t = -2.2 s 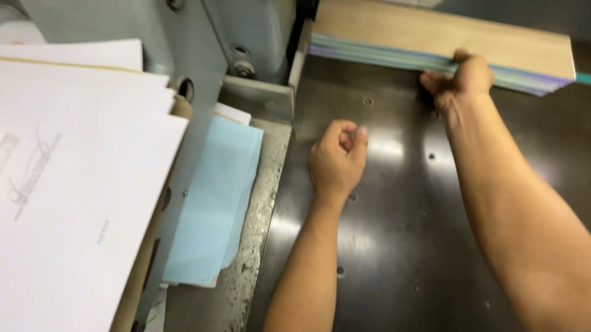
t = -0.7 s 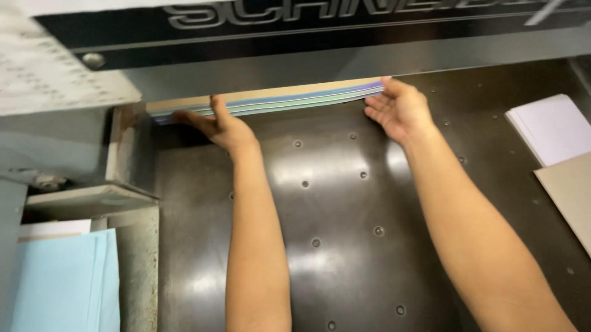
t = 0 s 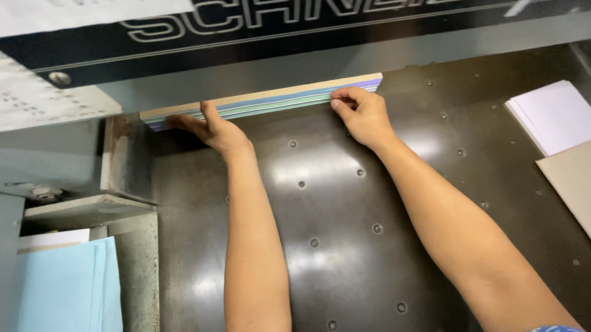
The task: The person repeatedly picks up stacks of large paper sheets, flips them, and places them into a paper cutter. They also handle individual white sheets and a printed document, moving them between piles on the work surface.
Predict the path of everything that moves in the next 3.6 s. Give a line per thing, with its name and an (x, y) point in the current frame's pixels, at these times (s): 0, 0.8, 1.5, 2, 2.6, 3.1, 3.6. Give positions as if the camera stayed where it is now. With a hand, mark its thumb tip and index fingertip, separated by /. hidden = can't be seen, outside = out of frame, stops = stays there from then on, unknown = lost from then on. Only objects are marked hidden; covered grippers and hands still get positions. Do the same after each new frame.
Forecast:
stack of colored sheets with brown cover: (266, 99) (262, 103) (269, 102) (266, 106) (345, 116) (385, 132) (381, 137)
left hand: (201, 101)/(169, 116) (202, 103)/(170, 118) (211, 107)/(172, 124) (204, 101)/(167, 124) (222, 152)/(212, 145) (243, 193)/(234, 181) (235, 187)/(226, 174)
right hand: (336, 101)/(337, 96) (366, 49)/(356, 64) (369, 65)/(367, 64) (367, 74)/(367, 76) (444, 114)/(441, 116) (470, 150)/(469, 150) (477, 157)/(473, 157)

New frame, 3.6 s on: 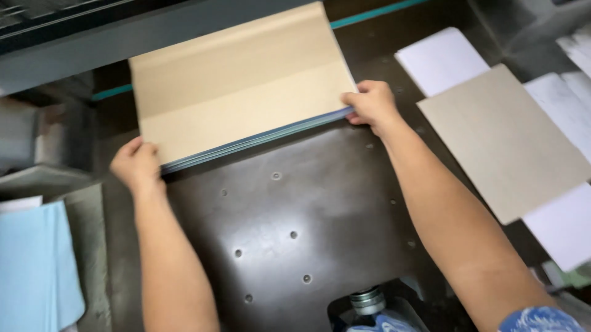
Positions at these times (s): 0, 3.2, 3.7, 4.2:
stack of colored sheets with brown cover: (242, 85) (245, 70) stops
long narrow stack of white paper: (443, 63) (280, 223) (234, 140) (262, 190)
right hand: (347, 97)/(350, 98) (422, 182)/(418, 168) (391, 108)/(395, 88) (399, 159)/(398, 145)

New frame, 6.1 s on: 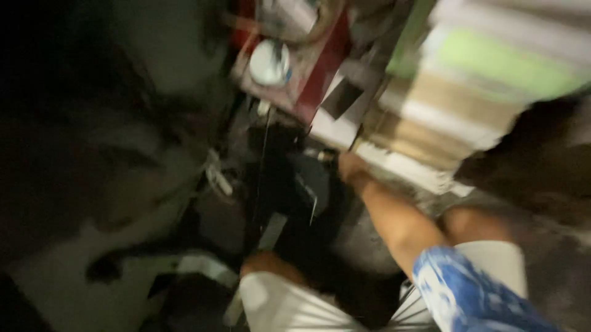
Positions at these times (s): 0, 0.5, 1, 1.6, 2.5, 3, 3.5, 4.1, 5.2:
long narrow stack of white paper: hidden hidden (235, 241) (190, 330) outside outside outside (39, 261) outside
small knife with pale handle: (325, 155) (364, 178) (466, 240) (288, 64) hidden hidden hidden hidden hidden
right hand: (346, 165)/(349, 165) (349, 173)/(350, 169) (459, 260)/(473, 240) (324, 75)/(338, 58) (223, 316)/(202, 264) (197, 281)/(193, 273) (227, 226)/(227, 211) (57, 166)/(61, 161) (177, 226)/(177, 205)

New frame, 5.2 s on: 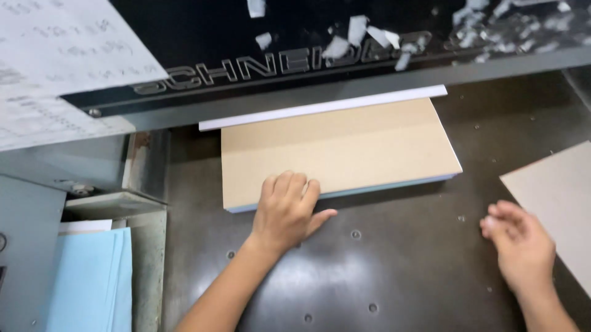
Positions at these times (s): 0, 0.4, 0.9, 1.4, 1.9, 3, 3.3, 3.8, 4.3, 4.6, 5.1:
stack of colored sheets with brown cover: (337, 152) (337, 152) (337, 152) (337, 152) (337, 152) (337, 152) (337, 152) (337, 152) (337, 152) (337, 152) (332, 126)
long narrow stack of white paper: (323, 107) (323, 107) (323, 107) (323, 107) (323, 107) (350, 96) (403, 100) outside (494, 151) stops
left hand: (329, 205)/(307, 179) (326, 194)/(319, 164) (322, 195)/(317, 166) (323, 194)/(319, 163) (323, 192)/(318, 157) (314, 194)/(312, 160) (316, 189)/(315, 156) (315, 186)/(314, 152) (322, 191)/(314, 157) (326, 196)/(310, 157) (244, 197)/(216, 177)
right hand: (490, 218)/(498, 204) (481, 291)/(484, 279) (482, 295)/(482, 284) (485, 299)/(486, 289) (481, 293)/(483, 284) (447, 92)/(441, 94) (492, 133)/(484, 119) outside (583, 309)/(583, 294) (449, 185)/(458, 160) (432, 166)/(443, 144)

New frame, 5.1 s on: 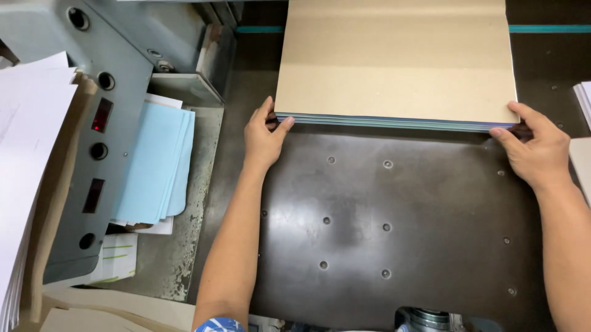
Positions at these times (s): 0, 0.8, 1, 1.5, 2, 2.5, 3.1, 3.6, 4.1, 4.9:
stack of colored sheets with brown cover: (397, 60) (394, 64) (376, 58) (367, 36) (359, 27) (326, 32) (311, 41) (313, 39) (327, 39) (323, 42)
left hand: (292, 121)/(270, 97) (294, 130)/(270, 125) (319, 110)/(291, 103) (313, 39)/(280, 55) (320, 20)/(277, 42) (332, 29)/(283, 43) (329, 36)/(282, 44) (326, 38)/(279, 45) (292, 33)/(259, 46) (269, 35)/(243, 52)
right hand: (492, 132)/(513, 110) (506, 119)/(506, 124) (494, 113)/(490, 118) (487, 76)/(478, 80) (467, 59)/(474, 49) (433, 40)/(431, 47) (378, 55)/(379, 54) (375, 61)/(381, 54) (383, 72)/(391, 56) (386, 68)/(387, 63)

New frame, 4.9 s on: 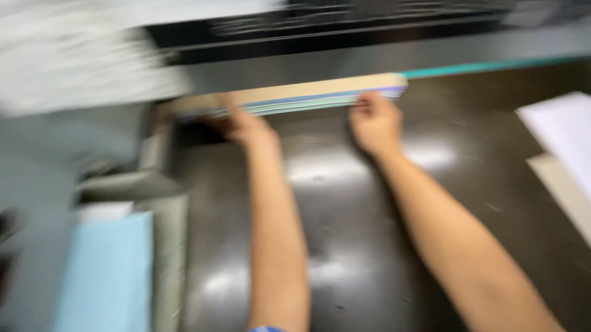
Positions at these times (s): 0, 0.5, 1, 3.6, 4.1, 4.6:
stack of colored sheets with brown cover: (291, 96) (449, 116) hidden hidden hidden hidden
right hand: (359, 105)/(358, 99) outside outside outside outside outside

